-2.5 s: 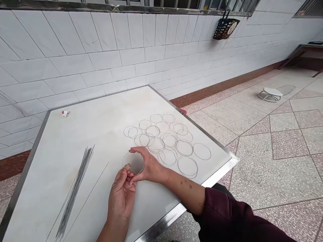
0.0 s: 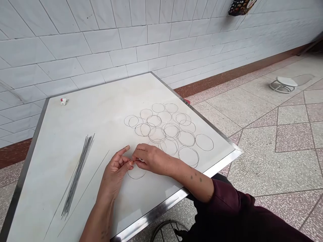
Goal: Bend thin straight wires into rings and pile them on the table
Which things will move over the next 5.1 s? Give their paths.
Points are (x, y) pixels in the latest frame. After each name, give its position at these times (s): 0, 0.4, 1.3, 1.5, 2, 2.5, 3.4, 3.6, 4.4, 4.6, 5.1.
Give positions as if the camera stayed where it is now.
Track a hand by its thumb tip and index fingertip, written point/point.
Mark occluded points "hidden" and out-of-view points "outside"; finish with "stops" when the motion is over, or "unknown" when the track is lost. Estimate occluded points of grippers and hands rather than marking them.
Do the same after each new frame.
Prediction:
thin wire ring: (136, 168) (136, 169) (136, 168) (136, 168) (136, 166) (131, 162) (130, 163) (130, 163) (129, 162) (128, 162) (126, 161)
left hand: (134, 160)/(129, 147) (133, 161)/(127, 146) (129, 159)/(128, 148) (129, 160)/(128, 149) (130, 161)/(127, 149) (119, 153)/(133, 145) (121, 152)/(133, 146) (120, 152)/(133, 146) (120, 152)/(132, 145) (117, 152)/(132, 145) (115, 153)/(125, 144)
right hand: (135, 161)/(135, 163) (133, 163)/(132, 165) (136, 156)/(134, 159) (135, 158)/(134, 160) (137, 156)/(135, 159) (137, 154)/(133, 154) (137, 151)/(133, 153) (137, 150)/(133, 153) (136, 153)/(133, 152) (137, 147)/(134, 151) (135, 152)/(138, 148)

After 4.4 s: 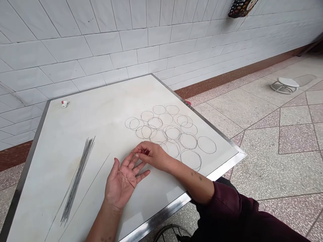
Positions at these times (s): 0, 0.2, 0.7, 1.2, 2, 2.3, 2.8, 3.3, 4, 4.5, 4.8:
thin wire ring: (130, 166) (130, 166) (127, 165) (129, 168) (132, 170) (133, 170) (135, 170) (138, 164) (141, 173) (144, 177) (145, 175)
left hand: (121, 155)/(133, 148) (118, 155)/(133, 148) (116, 156)/(127, 147) (119, 159)/(130, 148) (124, 158)/(134, 149) (125, 158)/(134, 150) (126, 158)/(136, 151) (128, 161)/(129, 153) (132, 165)/(133, 153) (137, 166)/(136, 155) (137, 167)/(135, 154)
right hand: (137, 156)/(134, 155) (138, 150)/(135, 155) (137, 156)/(139, 151) (139, 156)/(138, 156) (139, 156)/(135, 154) (136, 159)/(133, 157) (136, 159)/(136, 159) (140, 156)/(139, 156) (140, 162)/(140, 162) (138, 167)/(137, 167) (137, 167)/(136, 168)

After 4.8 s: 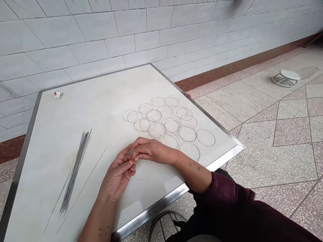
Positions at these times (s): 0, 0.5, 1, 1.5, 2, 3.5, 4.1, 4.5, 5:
thin wire ring: (143, 168) (145, 167) (145, 165) (145, 165) (144, 164) (136, 157) (135, 157) (136, 157) (133, 152)
left hand: (135, 160)/(133, 147) (137, 160)/(135, 148) (136, 160)/(132, 145) (136, 161)/(134, 149) (136, 161)/(132, 146) (127, 157)/(120, 145) (125, 156)/(118, 145) stops
right hand: (135, 160)/(134, 161) (135, 159)/(134, 161) (135, 157)/(133, 158) (137, 158)/(133, 160) (136, 156)/(132, 159) (138, 178)/(126, 139) (136, 181)/(127, 136) (136, 178)/(126, 143) (135, 173)/(127, 139)

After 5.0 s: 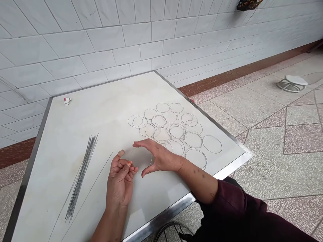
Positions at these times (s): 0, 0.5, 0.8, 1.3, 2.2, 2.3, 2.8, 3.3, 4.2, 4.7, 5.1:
right hand: (141, 179)/(133, 145) (139, 173)/(136, 145) (141, 174)/(136, 144) (137, 180)/(137, 139) (136, 176)/(135, 142) (136, 176)/(135, 143) (136, 173)/(135, 142) (137, 178)/(137, 137) (136, 176)/(140, 136) (136, 171)/(138, 139) (136, 175)/(137, 140)

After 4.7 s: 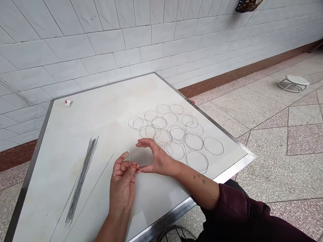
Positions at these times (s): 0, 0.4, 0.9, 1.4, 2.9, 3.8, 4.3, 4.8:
thin wire ring: (141, 155) (141, 157) (140, 156) (141, 157) (145, 162) (150, 173) (149, 174) (151, 177)
left hand: (134, 164)/(127, 153) (135, 164)/(126, 154) (134, 165)/(126, 154) (133, 165)/(127, 156) (139, 165)/(130, 149) (142, 167)/(133, 152) (141, 165)/(134, 152) (140, 166)/(137, 154)
right hand: (137, 174)/(138, 142) (137, 178)/(138, 142) (137, 179)/(138, 140) (137, 182)/(139, 143) (143, 161)/(137, 150) (142, 169)/(142, 168) (144, 167)/(143, 168) (145, 168)/(144, 169)

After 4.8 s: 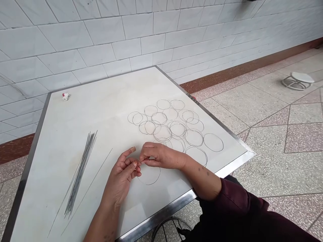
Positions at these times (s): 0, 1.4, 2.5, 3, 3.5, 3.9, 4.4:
thin wire ring: (149, 172) (148, 171) (144, 158) (144, 156) (144, 154) (142, 154) (143, 149)
left hand: (139, 160)/(135, 149) (141, 165)/(138, 151) (146, 167)/(133, 145) (142, 164)/(131, 144) (144, 162)/(132, 144) (135, 146)/(135, 142) (134, 146)/(138, 145)
right hand: (144, 163)/(143, 164) (142, 161)/(143, 163) (143, 147)/(143, 147) (148, 145)/(147, 147) (148, 143)/(147, 145) (145, 143)/(143, 144) (147, 141)/(145, 142)

